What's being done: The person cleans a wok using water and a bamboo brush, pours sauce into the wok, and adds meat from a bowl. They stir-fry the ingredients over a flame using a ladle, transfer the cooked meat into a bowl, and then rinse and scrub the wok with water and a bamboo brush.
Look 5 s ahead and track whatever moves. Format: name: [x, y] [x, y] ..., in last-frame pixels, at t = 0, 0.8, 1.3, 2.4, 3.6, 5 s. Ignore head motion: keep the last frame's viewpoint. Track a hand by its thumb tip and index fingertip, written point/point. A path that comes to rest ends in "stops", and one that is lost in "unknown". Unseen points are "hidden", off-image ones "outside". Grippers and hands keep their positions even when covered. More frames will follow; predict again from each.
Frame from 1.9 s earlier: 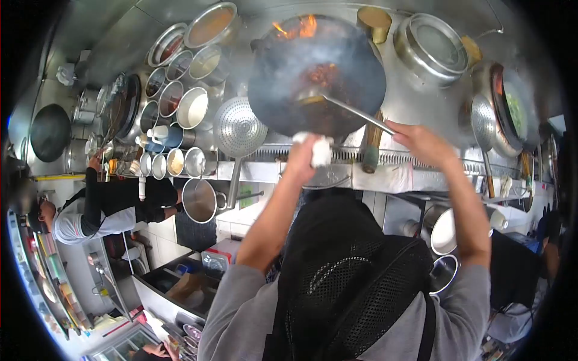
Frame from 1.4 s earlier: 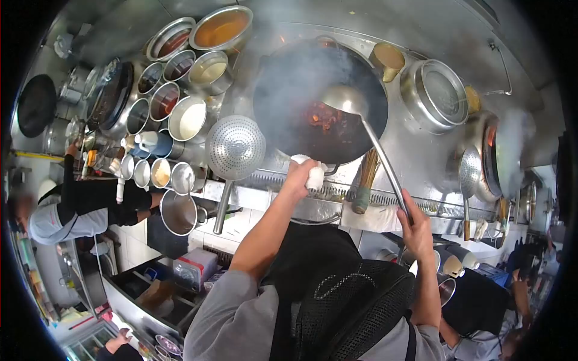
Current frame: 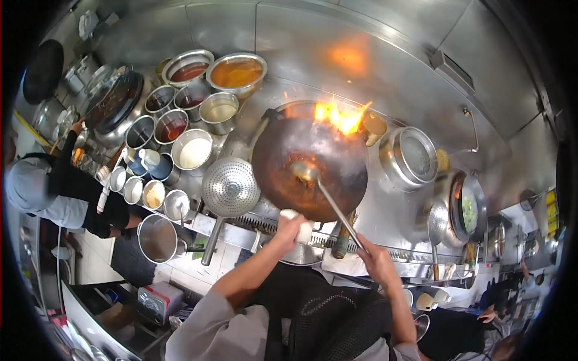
black wok: [310, 164] [314, 180] [311, 179] [312, 186] [310, 159] [304, 159]
steel ladle with wooden grip: [333, 206] [349, 223] [348, 211] [318, 224] [337, 216] outside
white cloth: [302, 229] [308, 240] [299, 253] [289, 243] [285, 211] hidden
stir-fried meat pieces: [303, 175] hidden hidden [307, 179] [316, 163] outside
left hand: [306, 220]/[305, 216] [307, 227]/[309, 227] [303, 241]/[302, 238] [291, 229]/[294, 230] [285, 197]/[291, 202] outside
right hand: [361, 255]/[361, 238] [373, 255]/[369, 240] [367, 247]/[367, 232] [332, 246]/[328, 252] [350, 253]/[345, 235] outside

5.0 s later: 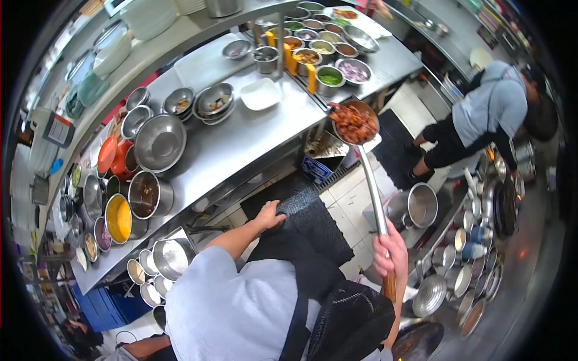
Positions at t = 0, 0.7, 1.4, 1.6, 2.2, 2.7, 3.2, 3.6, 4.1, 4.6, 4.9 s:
steel ladle with wooden grip: [372, 185] [278, 104] [279, 102] [311, 109] outside outside outside outside outside outside outside
stir-fried meat pieces: [352, 123] [258, 94] [258, 94] [258, 94] hidden hidden hidden hidden hidden hidden hidden
left hand: [285, 217]/[278, 201] [256, 200]/[251, 192] [270, 190]/[268, 182] [282, 194]/[282, 186] [329, 247]/[334, 240] [406, 336]/[410, 335] [429, 339]/[431, 340] outside outside [391, 355]/[395, 352] [393, 358]/[396, 357]
right hand: [386, 236]/[383, 213] [285, 133]/[291, 116] [290, 138]/[294, 115] [320, 139]/[319, 128] outside outside outside outside outside outside outside

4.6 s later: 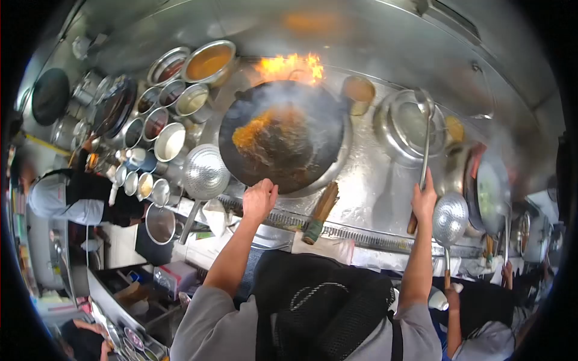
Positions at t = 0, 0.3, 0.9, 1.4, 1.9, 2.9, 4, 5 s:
steel ladle with wooden grip: [425, 153] [425, 163] [368, 172] [233, 170] [189, 152] [176, 145] [206, 152] [232, 163]
bamboo wok brush: [321, 212] [321, 212] [321, 212] [321, 212] [345, 193] [291, 152] [301, 151] [317, 123]
left hand: [277, 191]/[270, 191] [280, 183]/[276, 181] [304, 202]/[303, 186] [239, 199]/[226, 179] [158, 162]/[159, 156] [164, 158]/[160, 157] [177, 179]/[176, 171] [208, 203]/[204, 191]
right hand: [416, 186]/[429, 168] [420, 172]/[420, 170] [390, 201]/[382, 189] [296, 206]/[306, 192] [315, 209]/[319, 200] [265, 154]/[279, 145] [287, 165]/[298, 146] [304, 139]/[313, 119]

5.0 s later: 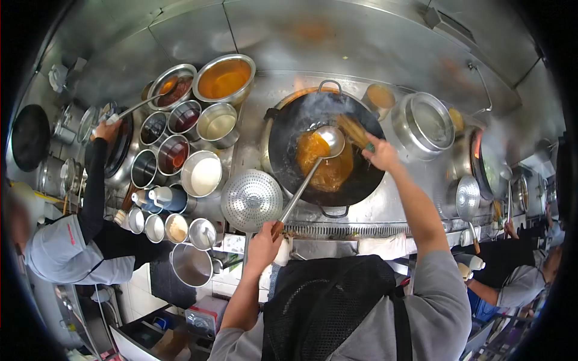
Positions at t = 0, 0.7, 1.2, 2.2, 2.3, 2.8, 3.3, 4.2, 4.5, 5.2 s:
steel ladle with wooden grip: [303, 187] [303, 167] [304, 193] [378, 175] [387, 181] [406, 210] [395, 223] [392, 212] stops
bamboo wok brush: [358, 134] [410, 88] [396, 135] [499, 125] [458, 139] [503, 159] [443, 224] [313, 167] [365, 153] [375, 157]
white cloth: [284, 250] [284, 250] [284, 250] [284, 250] [284, 250] [284, 250] [284, 250] [284, 250] [277, 244] [311, 231]
left hand: [284, 235]/[274, 223] [271, 228]/[263, 215] [277, 241]/[272, 228] [348, 253]/[339, 237] [355, 258]/[346, 240] [353, 266]/[349, 250] [372, 266]/[366, 259] [278, 256]/[256, 244] [280, 252]/[267, 244] [295, 223]/[307, 219]
right hand: [364, 152]/[367, 132] [428, 116]/[428, 86] [415, 166]/[417, 144] [482, 164]/[501, 145] [465, 170]/[476, 148] [503, 185]/[510, 166] [447, 243]/[451, 232] [323, 185]/[324, 165] [381, 166]/[376, 147] [389, 171]/[381, 156]

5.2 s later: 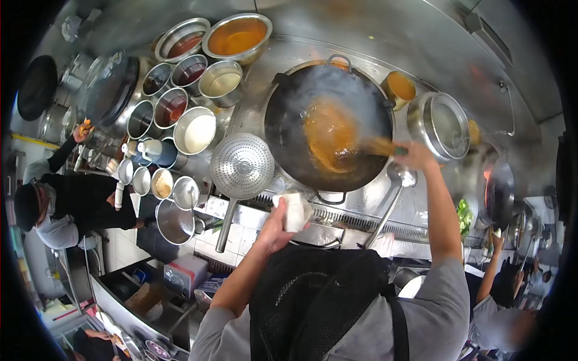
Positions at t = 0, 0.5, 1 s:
bamboo wok brush: [381, 147] [328, 159] [325, 139]
white cloth: [294, 211] [316, 198] [320, 200]
left hand: [279, 199]/[294, 198] [318, 189]/[310, 184] [323, 189]/[325, 186]
right hand: [392, 165]/[387, 148] [345, 179]/[345, 158] [334, 158]/[340, 138]

